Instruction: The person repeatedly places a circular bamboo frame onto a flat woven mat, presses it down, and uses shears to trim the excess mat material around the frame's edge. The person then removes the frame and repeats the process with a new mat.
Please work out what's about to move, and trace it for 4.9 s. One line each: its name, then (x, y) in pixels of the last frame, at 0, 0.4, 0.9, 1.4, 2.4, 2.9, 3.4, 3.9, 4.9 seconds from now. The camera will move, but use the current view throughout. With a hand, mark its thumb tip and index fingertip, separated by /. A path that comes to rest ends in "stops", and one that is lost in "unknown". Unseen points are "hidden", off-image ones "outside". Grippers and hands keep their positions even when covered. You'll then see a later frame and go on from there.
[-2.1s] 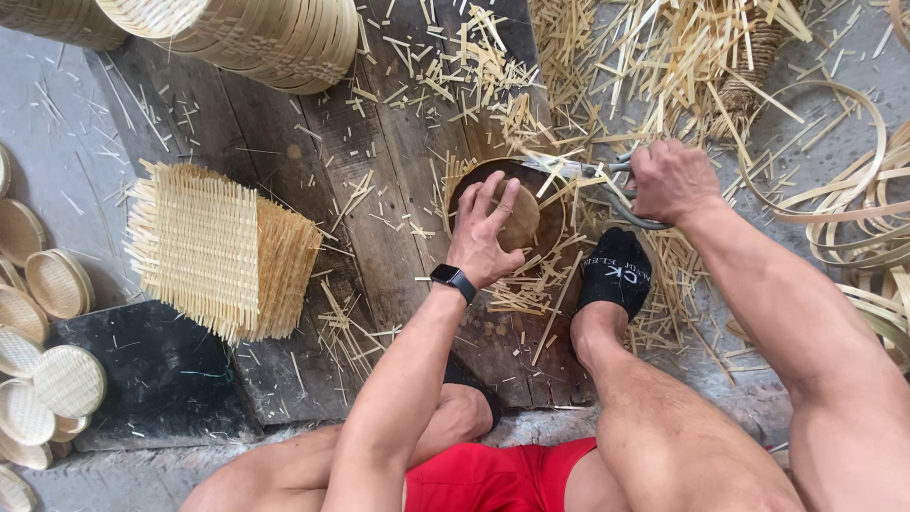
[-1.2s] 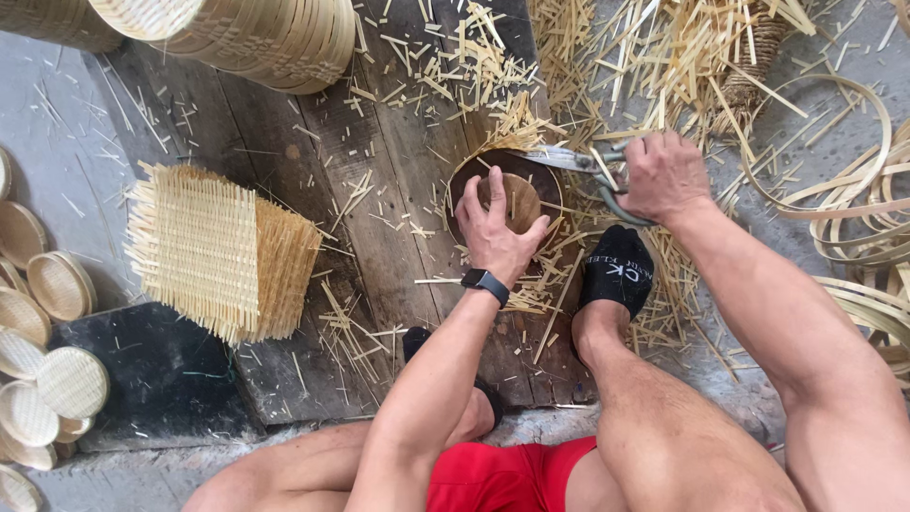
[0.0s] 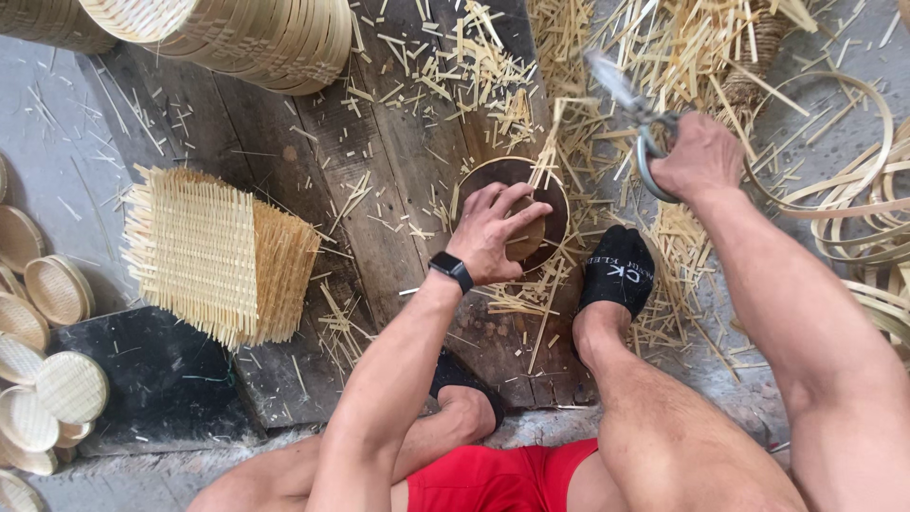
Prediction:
large metal shears: (643, 117) (669, 108) stops
round dark wooden mold with knob: (512, 215) (514, 222) (524, 225) (519, 220) (502, 205) (522, 191) (583, 243) (586, 221) (578, 217)
round woven bamboo tray: (512, 213) (514, 221) (524, 224) (519, 220) (497, 203) (510, 166) (454, 193) (407, 16) outside
left hand: (514, 266)/(548, 208) (495, 173)/(485, 162) (516, 169)/(507, 164) (470, 220)/(464, 216) (466, 231)/(462, 209) (475, 202)/(476, 179) (458, 171)/(432, 156) (404, 125)/(417, 100) (241, 34)/outside
right hand: (642, 155)/(678, 152) (571, 207)/(578, 198) (566, 208)/(574, 208) (565, 218)/(569, 211) (548, 211)/(581, 172) (519, 222)/(543, 186) (617, 244)/(581, 234) (627, 221)/(602, 235) (618, 210)/(586, 206)

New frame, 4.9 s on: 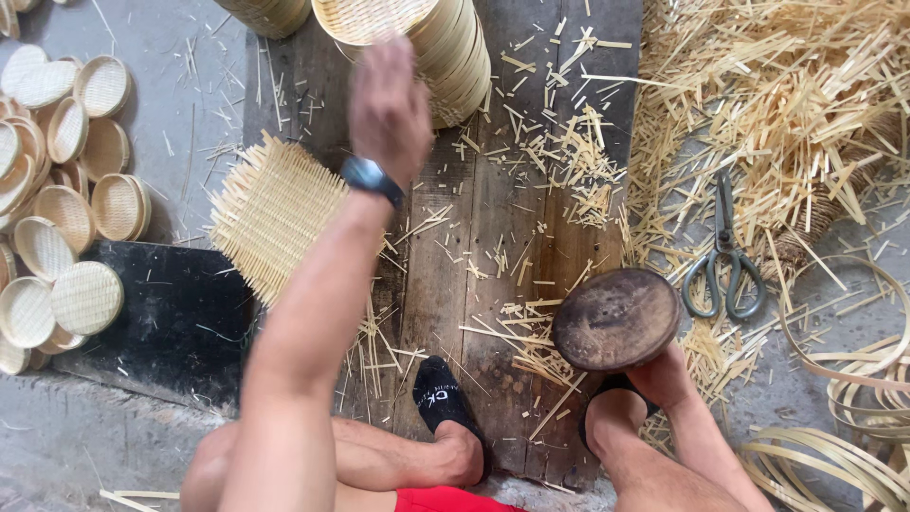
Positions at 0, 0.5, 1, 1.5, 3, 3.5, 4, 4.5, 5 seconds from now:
round dark wooden mold with knob: (616, 320) (563, 269) (563, 267) hidden hidden hidden hidden hidden hidden
woven bamboo mat: (274, 213) (274, 213) (264, 198) (564, 275) (565, 284) stops
thin bamboo hoop: (847, 316) (847, 316) (847, 316) (847, 316) (703, 283) (610, 316) (585, 286) (570, 267) (561, 270)
left hand: (415, 86)/(405, 44) (513, 255)/(507, 244) (283, 233)/(287, 219) (539, 354)/(560, 328) (592, 229)/(630, 235) (552, 237)/(530, 266) (493, 231)/(492, 265) (505, 250)/(501, 241) (505, 264)/(501, 254)
right hand: (655, 327)/(625, 313) (596, 288)/(591, 295) (616, 295)/(602, 303) (618, 289)/(624, 282) (892, 302)/(873, 314) (678, 264)/(700, 327) (701, 233)/(684, 272) (645, 267)/(652, 258) (622, 279)/(628, 271)

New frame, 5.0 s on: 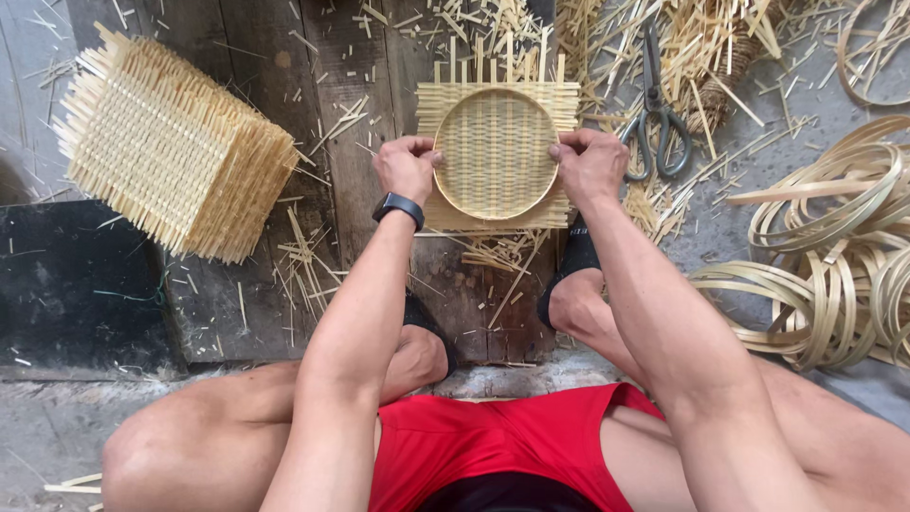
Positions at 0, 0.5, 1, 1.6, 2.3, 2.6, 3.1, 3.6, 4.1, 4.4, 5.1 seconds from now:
large metal shears: (654, 105) (654, 105) (654, 105) (654, 105) (654, 105) (654, 105) (654, 105) (646, 143) (596, 192) (606, 181) (612, 155)
round dark wooden mold with knob: hidden hidden hidden hidden hidden hidden (493, 159) (498, 162) (511, 163) stops
woven bamboo mat: (496, 154) (496, 154) (496, 154) (516, 148) (503, 148) (499, 147) (498, 148) (500, 146) (515, 149) stops
thin bamboo hoop: (495, 154) (495, 152) (497, 156) (511, 165) (503, 173) (496, 155) (489, 159) (494, 172) (509, 171) stops
left hand: (435, 154)/(430, 144) (436, 155)/(428, 145) (440, 156)/(434, 147) (497, 107)/(499, 101) (493, 88)/(492, 100) (501, 96)/(487, 89) (481, 211)/(491, 202) (527, 181)/(495, 112) (547, 179)/(486, 121) (543, 188)/(494, 122) (544, 200)/(511, 124)
right hand: (556, 148)/(561, 139) (556, 146)/(564, 136) (557, 150)/(565, 140) (465, 219)/(472, 157) (517, 95)/(513, 96) (596, 40)/(580, 50) (650, 161)/(660, 150) (631, 182)/(643, 171) (583, 215)/(612, 215) (598, 198)/(629, 196) (624, 163)/(641, 164)

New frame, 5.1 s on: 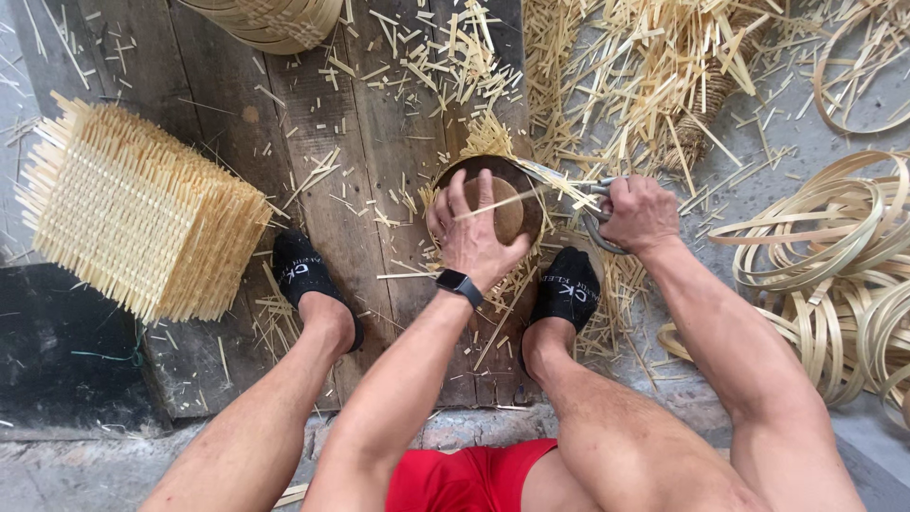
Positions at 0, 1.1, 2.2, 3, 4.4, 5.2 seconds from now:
large metal shears: (590, 189) (569, 188) (547, 181) (550, 181) (629, 145) (625, 144)
round dark wooden mold with knob: (488, 209) (484, 219) (484, 215) (485, 216) (484, 225) (486, 233)
woven bamboo mat: (486, 205) (481, 214) (483, 212) (486, 215) (484, 224) (487, 231)
thin bamboo hoop: (488, 209) (484, 219) (484, 215) (485, 216) (484, 224) (487, 231)
left hand: (522, 240)/(484, 169) (514, 244)/(492, 178) (511, 250)/(496, 180) (503, 253)/(504, 187) (510, 243)/(465, 182) (462, 169)/(452, 165)
right hand: (602, 196)/(620, 195) (591, 200)/(607, 185) (575, 191)/(606, 178) (580, 195)/(600, 182) (615, 193)/(658, 162) (530, 216)/(536, 211)

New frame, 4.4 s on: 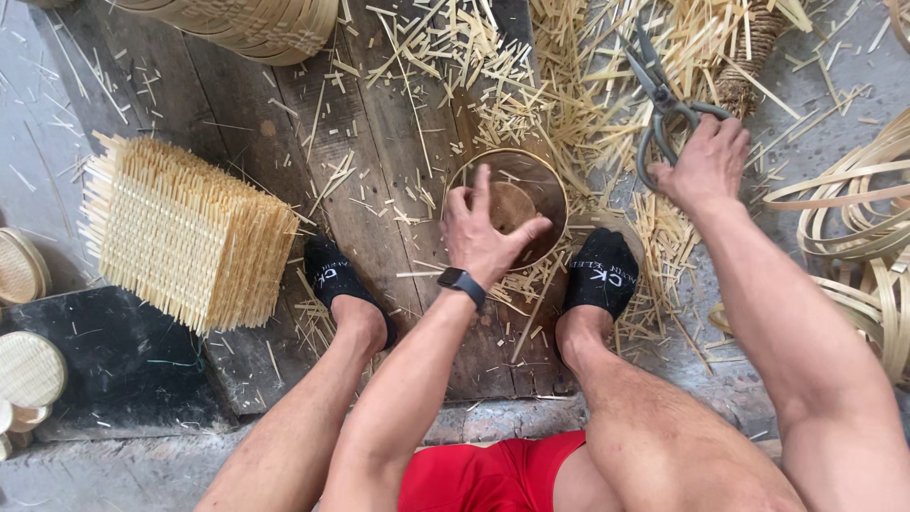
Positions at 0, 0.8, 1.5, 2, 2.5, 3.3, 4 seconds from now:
round dark wooden mold with knob: (508, 209) (513, 217) (513, 195) (518, 196) (540, 199) (564, 241) (566, 232)
woven bamboo mat: (508, 208) (513, 214) (514, 195) (518, 196) (537, 170) (464, 182) hidden
thin bamboo hoop: (508, 208) (513, 214) (514, 195) (518, 196) (537, 170) (464, 182) hidden
left hand: (537, 226)/(484, 166) (481, 152)/(471, 149) (461, 221)/(463, 216) (492, 239)/(486, 224) (523, 197)/(510, 157) (427, 239)/(414, 204) unknown
right hand: (654, 158)/(703, 117) (558, 194)/(565, 188) (569, 210)/(564, 206) (564, 213)/(571, 214) (511, 233)/(552, 178) (605, 267)/(572, 233) (604, 256)/(573, 219)

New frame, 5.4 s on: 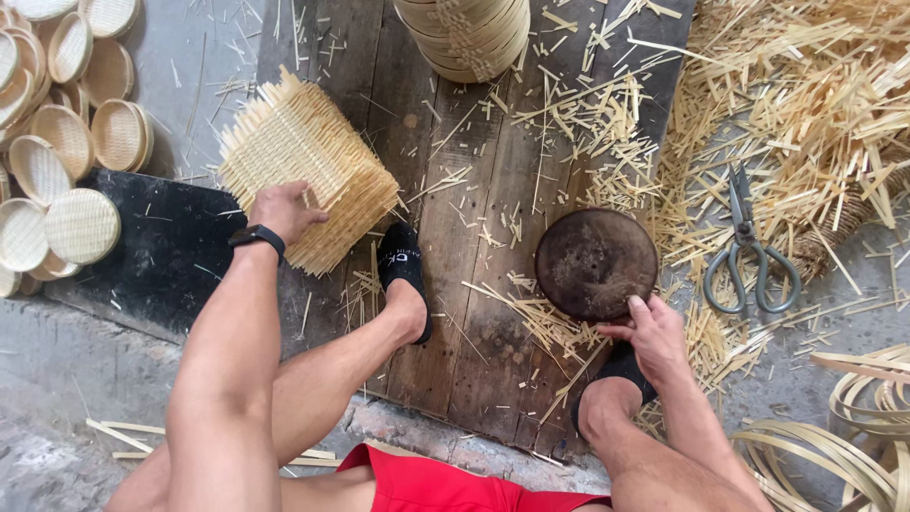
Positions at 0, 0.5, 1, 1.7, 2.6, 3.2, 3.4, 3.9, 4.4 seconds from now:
round dark wooden mold with knob: (596, 265) (568, 244) (568, 244) hidden hidden hidden hidden hidden hidden
square woven bamboo mat: (291, 156) (314, 163) (279, 135) (574, 254) (594, 283) stops
thin bamboo hoop: hidden hidden hidden hidden outside (795, 284) (711, 421) (654, 460) (639, 483)
left hand: (323, 217)/(303, 186) (377, 231)/(343, 188) (297, 165)/(304, 171) (513, 250)/(500, 238) (407, 249)/(393, 228) (611, 280)/(625, 244) (675, 321)/(686, 294) (571, 301)/(568, 314) (561, 244)/(560, 317)
right hand: (633, 292)/(616, 290) (601, 300)/(589, 295) (609, 301)/(599, 294) (616, 281)/(625, 279) (893, 285)/outside (900, 347)/(893, 308) (820, 348)/(789, 312) (623, 341)/(637, 317) (565, 342)/(572, 333)

